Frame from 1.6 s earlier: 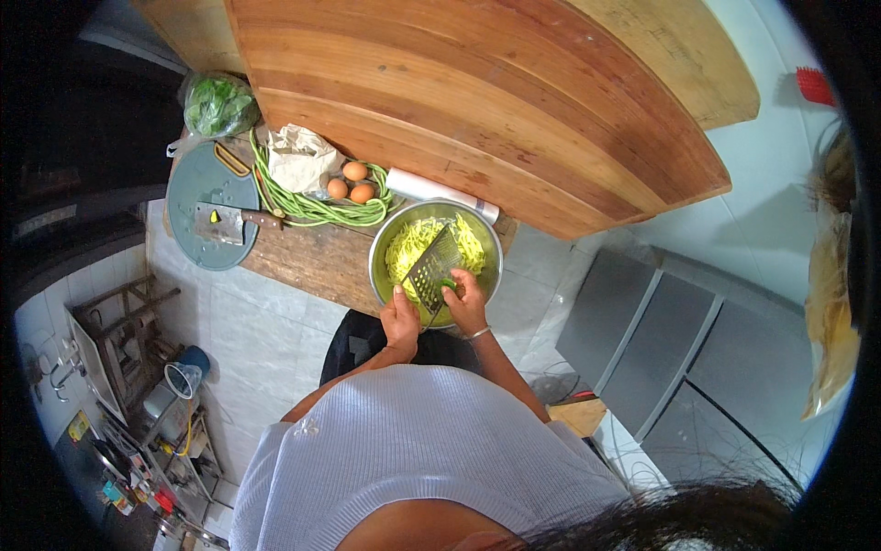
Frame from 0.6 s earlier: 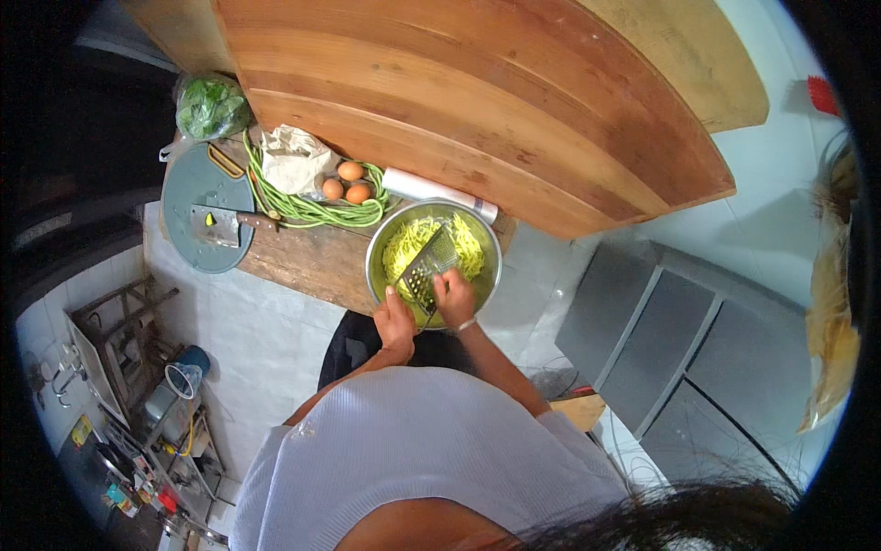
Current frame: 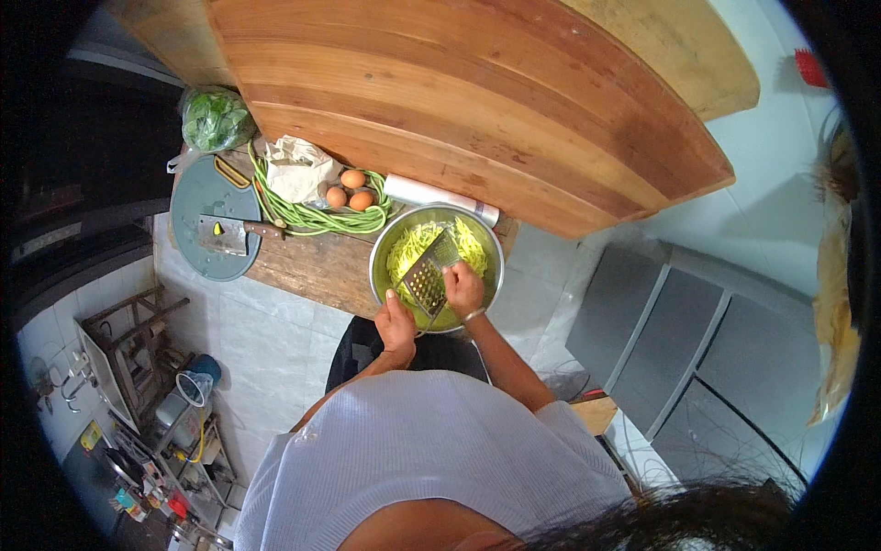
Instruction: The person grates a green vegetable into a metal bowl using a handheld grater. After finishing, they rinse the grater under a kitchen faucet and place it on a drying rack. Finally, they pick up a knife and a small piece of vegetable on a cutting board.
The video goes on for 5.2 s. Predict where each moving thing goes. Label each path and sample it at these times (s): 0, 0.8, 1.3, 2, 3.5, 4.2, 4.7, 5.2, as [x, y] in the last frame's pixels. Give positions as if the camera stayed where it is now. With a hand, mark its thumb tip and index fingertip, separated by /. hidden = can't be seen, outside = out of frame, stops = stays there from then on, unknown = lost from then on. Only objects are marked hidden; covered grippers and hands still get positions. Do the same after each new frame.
right hand: [444, 271]/[452, 277] [439, 281]/[449, 287] [431, 289]/[441, 294] [449, 260]/[456, 264] [443, 257]/[450, 262] [431, 279]/[438, 284] [433, 280]/[442, 289] [441, 270]/[449, 281]

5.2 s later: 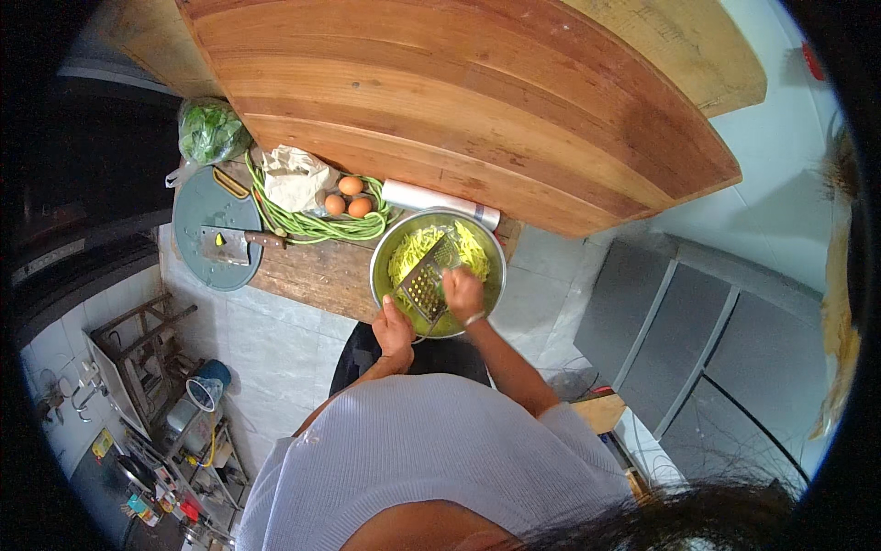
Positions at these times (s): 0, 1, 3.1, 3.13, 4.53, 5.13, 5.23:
flat metal grater: [429, 281] [424, 288] [434, 277] [431, 276] [417, 285] [440, 260] [431, 258]
piece of green zucchini: hidden [420, 262] [230, 226] stops
left hand: [386, 296]/[398, 316] [400, 295]/[405, 304] [406, 313]/[417, 310] [404, 315]/[415, 311] [358, 319]/[373, 320] [380, 284]/[392, 295] [375, 284]/[387, 297]
right hand: [443, 274]/[452, 284] [423, 237]/[421, 249] [421, 293]/[432, 270] [420, 292]/[433, 269] [470, 282]/[473, 281] [445, 276]/[447, 280] [441, 274]/[443, 280]

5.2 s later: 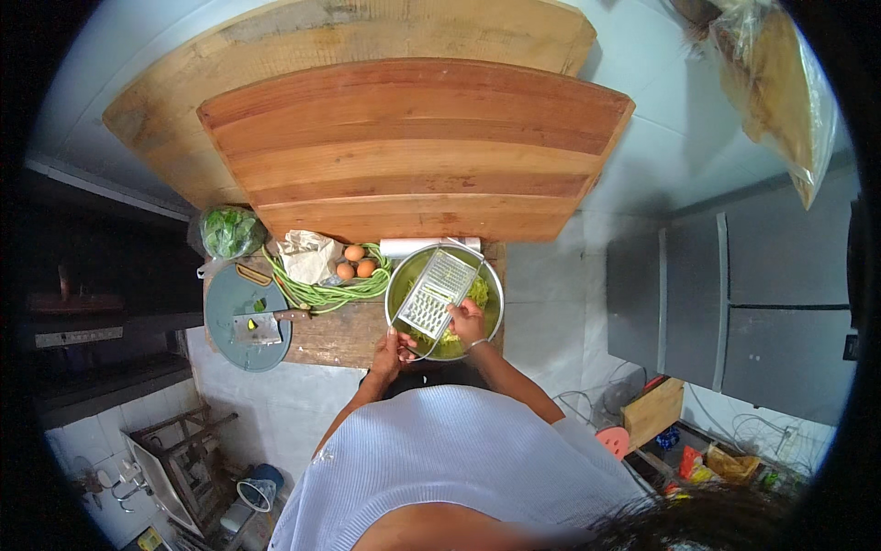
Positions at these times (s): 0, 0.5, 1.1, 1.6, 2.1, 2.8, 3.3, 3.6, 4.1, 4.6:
flat metal grater: [436, 293] [439, 301] [446, 297] [441, 290] [433, 293] [429, 297] [430, 300] [431, 306] [380, 328] [229, 461]
left hand: [394, 327]/[408, 337] [399, 337]/[405, 343] [430, 342]/[428, 322] [405, 329]/[415, 328] [404, 329]/[414, 331] [406, 331]/[416, 331] [402, 330]/[414, 333] [405, 336]/[416, 337] [353, 363]/[366, 359] [255, 490]/[253, 480]
right hand: [449, 305]/[453, 310] [451, 310]/[455, 317] [443, 310]/[446, 309] [425, 326]/[421, 305] [434, 323]/[435, 311] [447, 314]/[452, 308] [423, 346]/[434, 310] [424, 335]/[441, 300] [450, 317]/[458, 296] [299, 341]/[302, 339]

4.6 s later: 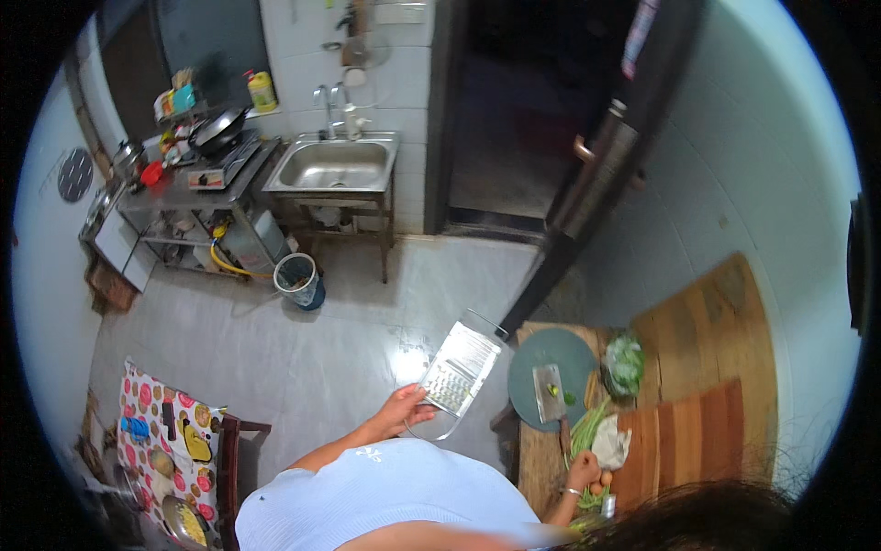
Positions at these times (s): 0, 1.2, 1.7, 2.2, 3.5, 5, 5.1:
flat metal grater: [460, 369] [326, 152] [332, 148] [348, 142] [336, 153] [341, 173] [342, 168]
left hand: [422, 393]/[431, 390] [311, 164]/[317, 167] [317, 153]/[321, 162] [333, 147]/[338, 153] [318, 163]/[323, 166] [337, 173]/[341, 158] [330, 175]/[334, 159]
right hand: [577, 456]/[577, 456] [362, 141]/[367, 126] [365, 144]/[371, 131] [341, 152]/[342, 146] [332, 170]/[342, 158] [356, 171]/[345, 173] [356, 165]/[346, 167]

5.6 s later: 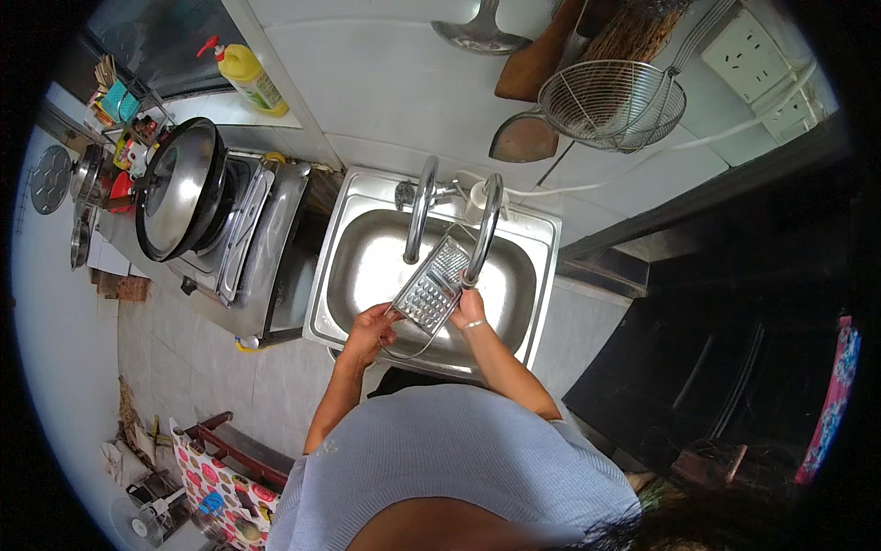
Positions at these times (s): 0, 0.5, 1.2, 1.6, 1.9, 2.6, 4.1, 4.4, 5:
flat metal grater: [434, 287] [445, 288] [477, 281] [461, 280] [452, 285] [451, 304] [496, 290] [454, 285] [432, 294]
left hand: [393, 313]/[399, 306] [418, 321]/[421, 311] [424, 313]/[412, 295] [422, 299]/[423, 287] [415, 307]/[416, 295] [406, 313]/[413, 309] [428, 284]/[441, 287] [382, 289]/[401, 289] [370, 289]/[385, 300]
right hand: [463, 270]/[447, 271] [463, 267]/[466, 270] [476, 289]/[475, 282] [457, 292]/[459, 283] [460, 301]/[464, 292] [483, 294]/[491, 287] [541, 287]/[529, 279] [505, 269]/[484, 267] [469, 283]/[469, 287]

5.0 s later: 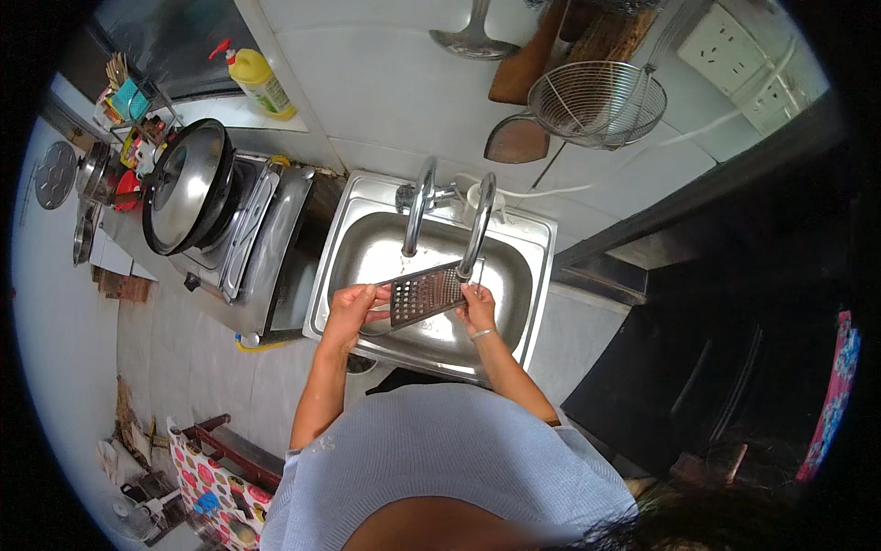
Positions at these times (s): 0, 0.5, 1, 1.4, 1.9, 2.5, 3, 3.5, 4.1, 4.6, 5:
flat metal grater: [429, 293] [426, 292] [416, 294] [422, 297] [420, 293] [437, 295] [488, 298] [478, 304] [452, 303] [465, 294] [516, 309]
left hand: [370, 285]/[384, 296] [350, 297]/[368, 307] [339, 302]/[361, 311] [346, 304]/[365, 314] [343, 305]/[361, 316] [357, 291]/[374, 302] [417, 272]/[429, 296] [399, 258]/[405, 277] [364, 278]/[380, 266] [372, 277]/[391, 266] [431, 278]/[448, 268]
right hand: [466, 284]/[466, 288] [455, 297]/[453, 300] [450, 300]/[448, 299] [455, 293]/[452, 290] [470, 292]/[464, 283] [494, 287]/[502, 265] [546, 294]/[542, 289] [539, 308]/[533, 299] [520, 288]/[523, 271] [512, 283]/[502, 280] [552, 301]/[538, 290]

